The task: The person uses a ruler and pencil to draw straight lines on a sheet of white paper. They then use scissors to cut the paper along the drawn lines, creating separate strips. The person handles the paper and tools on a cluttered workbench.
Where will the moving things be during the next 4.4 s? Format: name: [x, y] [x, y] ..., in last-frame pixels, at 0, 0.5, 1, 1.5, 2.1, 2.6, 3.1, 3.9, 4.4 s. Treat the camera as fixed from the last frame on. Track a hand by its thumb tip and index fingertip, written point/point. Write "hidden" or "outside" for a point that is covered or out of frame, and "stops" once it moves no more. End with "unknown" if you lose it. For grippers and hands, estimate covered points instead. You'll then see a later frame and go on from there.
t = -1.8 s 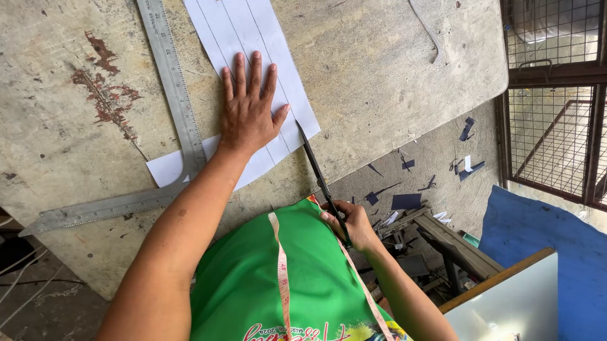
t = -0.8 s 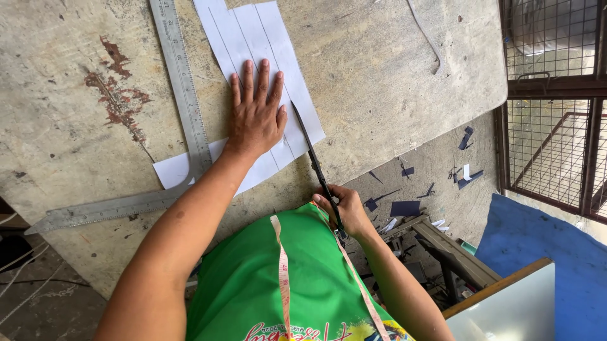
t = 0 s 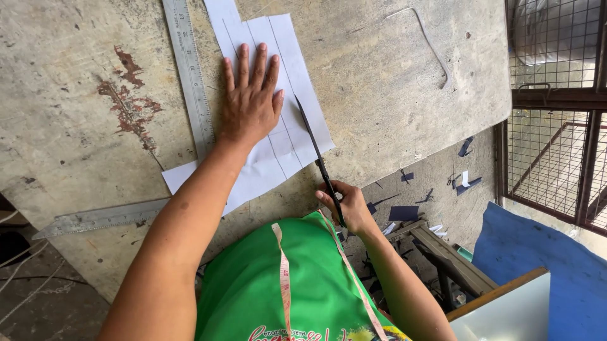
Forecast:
black tailor's scissors: [322, 169] [316, 152] [312, 140] [307, 126] [300, 112] [295, 96] [333, 142] [337, 222] [314, 207]
white paper sheet: [281, 125] [281, 125] [281, 125] [281, 125] [281, 125] [281, 125] [281, 125] [278, 144] [271, 140]
thin white paper strip: hidden hidden hidden hidden [310, 80] [323, 60] [333, 61] stops
left hand: [285, 91]/[278, 55] [281, 89]/[277, 55] [279, 88]/[275, 54] [278, 88]/[272, 53] [278, 89]/[272, 54] [277, 88]/[271, 53] [284, 92]/[274, 54] [283, 158]/[279, 122] [283, 156]/[283, 120]
right hand: [316, 192]/[319, 192] [310, 179]/[312, 184] [305, 166]/[308, 171] [296, 152]/[314, 167] [293, 139]/[320, 153] [289, 125]/[309, 141] [330, 169]/[332, 174] [344, 249]/[339, 247] [315, 242]/[311, 230]

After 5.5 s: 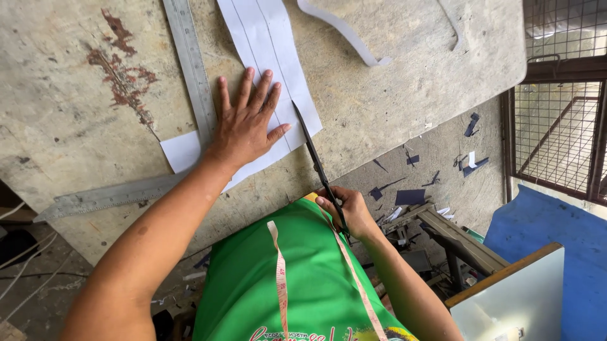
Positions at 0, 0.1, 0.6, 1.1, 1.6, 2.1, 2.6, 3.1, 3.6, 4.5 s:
black tailor's scissors: [319, 170] [319, 171] [317, 163] [312, 149] [307, 139] [302, 125] [296, 109] [291, 93] [287, 86] [283, 70]
white paper sheet: [270, 90] [269, 85] [262, 89] [260, 90] [259, 102] [260, 103] [258, 104] [255, 103] [257, 100] [252, 98]
wide white paper strip: hidden hidden hidden hidden hidden hidden [288, 46] [288, 46] [288, 46] [274, 23]
left hand: [292, 127]/[278, 85] [293, 120]/[278, 79] [278, 106]/[260, 35] [276, 104]/[259, 37] [274, 89]/[260, 37] [264, 78]/[259, 42] [259, 76]/[258, 39] stops
right hand: [317, 198]/[318, 195] [318, 195]/[318, 193] [314, 192]/[316, 194] [309, 179]/[311, 182] [302, 166]/[302, 170] [297, 153]/[301, 155] [291, 140]/[297, 150] [286, 125]/[296, 137] [281, 117]/[293, 131] [278, 103]/[288, 115]

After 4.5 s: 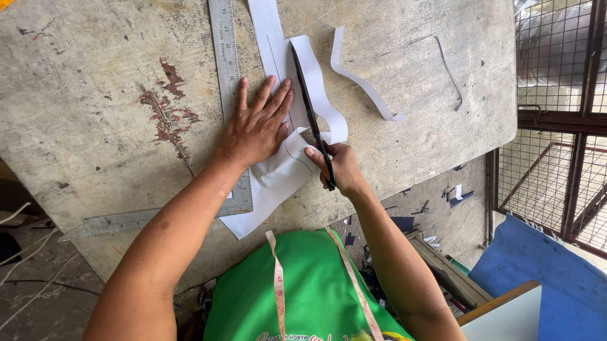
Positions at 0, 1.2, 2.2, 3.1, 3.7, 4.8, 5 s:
black tailor's scissors: [312, 119] [335, 213] [329, 223] [328, 214] [327, 208] [322, 192] [322, 189]
white paper sheet: [285, 144] [294, 151] [296, 160] [294, 160] [294, 156] [282, 164] [281, 164]
wide white paper strip: [318, 90] [322, 27] stops
left hand: [287, 125]/[292, 93] [300, 165]/[293, 125] [303, 180]/[293, 121] [304, 179]/[293, 121] [307, 173]/[295, 117] [293, 154]/[279, 86] [294, 155]/[279, 86]
right hand: [306, 149]/[311, 158] [338, 240]/[336, 238] [331, 258]/[328, 242] [329, 248]/[328, 237] [328, 237]/[329, 240] [322, 223]/[323, 221] [321, 223]/[321, 214]

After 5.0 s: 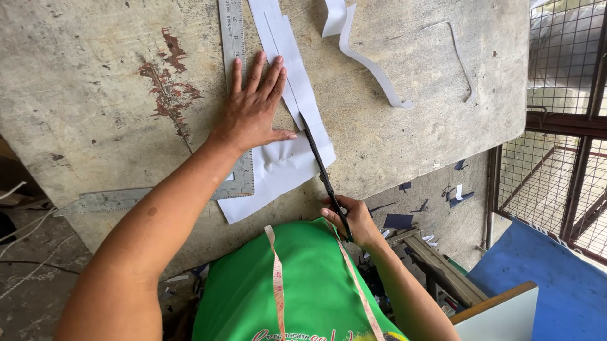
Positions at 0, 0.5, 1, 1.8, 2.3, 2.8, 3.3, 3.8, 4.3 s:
black tailor's scissors: [324, 177] [322, 167] [322, 167] [316, 157] [310, 146] [310, 140] [305, 132] [301, 121] [295, 107]
left hand: [297, 139]/[285, 66] [295, 140]/[286, 67] [283, 84]/[272, 27] [282, 70]/[272, 25] [282, 70]/[273, 27] [282, 60]/[272, 27] [276, 59]/[274, 28] [276, 59]/[273, 28] [275, 61]/[270, 21]
right hand: [322, 211]/[322, 203] [320, 197]/[322, 200] [320, 198]/[320, 194] [315, 186]/[316, 191] [305, 176]/[312, 187] [304, 173]/[305, 176] [296, 162]/[304, 169] [293, 152]/[303, 163] [288, 140]/[310, 155]

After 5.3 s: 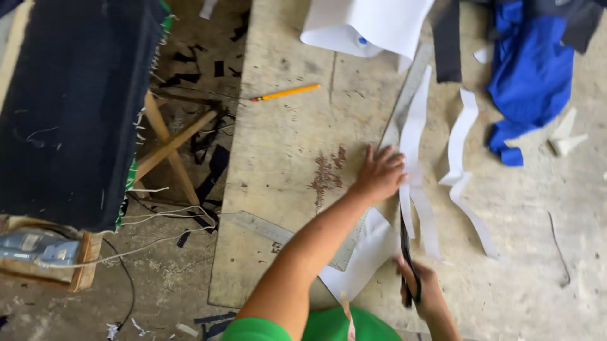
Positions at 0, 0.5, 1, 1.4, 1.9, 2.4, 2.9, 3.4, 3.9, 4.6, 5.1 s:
black tailor's scissors: [406, 252] [446, 273] [486, 294] [486, 301] [462, 284] [464, 284] [498, 303] [549, 243] [545, 253] stops
white paper sheet: [375, 242] [406, 142] [365, 231] [365, 237] [366, 242] [366, 241] [368, 249] [365, 236] stops
wide white paper strip: [426, 218] [436, 240] [402, 294] [417, 255] [414, 261] [416, 264] [339, 288] [424, 338] [451, 275] [475, 250] [439, 286]
left hand: [408, 176]/[402, 170] [440, 191]/[414, 169] [415, 237]/[413, 227] [400, 265]/[410, 253] [402, 266]/[417, 257] [407, 272]/[421, 261] [330, 273]/[323, 253] [396, 338]/[394, 291] [428, 282]/[429, 250] [460, 238]/[441, 215] [439, 262]/[439, 250]

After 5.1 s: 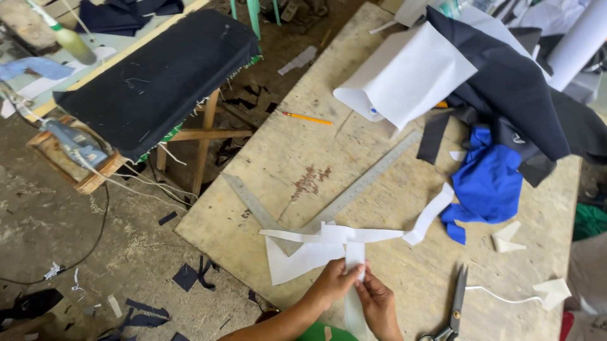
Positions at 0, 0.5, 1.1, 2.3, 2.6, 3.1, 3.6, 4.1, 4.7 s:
wide white paper strip: [430, 213] [430, 213] [432, 195] outside outside outside outside outside outside
wide white paper strip: [355, 279] [242, 275] [168, 337] outside outside outside outside outside outside
left hand: [363, 266]/[369, 264] [196, 242]/[210, 234] [135, 318]/[150, 303] outside outside outside outside outside outside
right hand: [355, 283]/[352, 271] [294, 304]/[293, 309] [405, 204]/[423, 202] outside outside outside outside outside outside

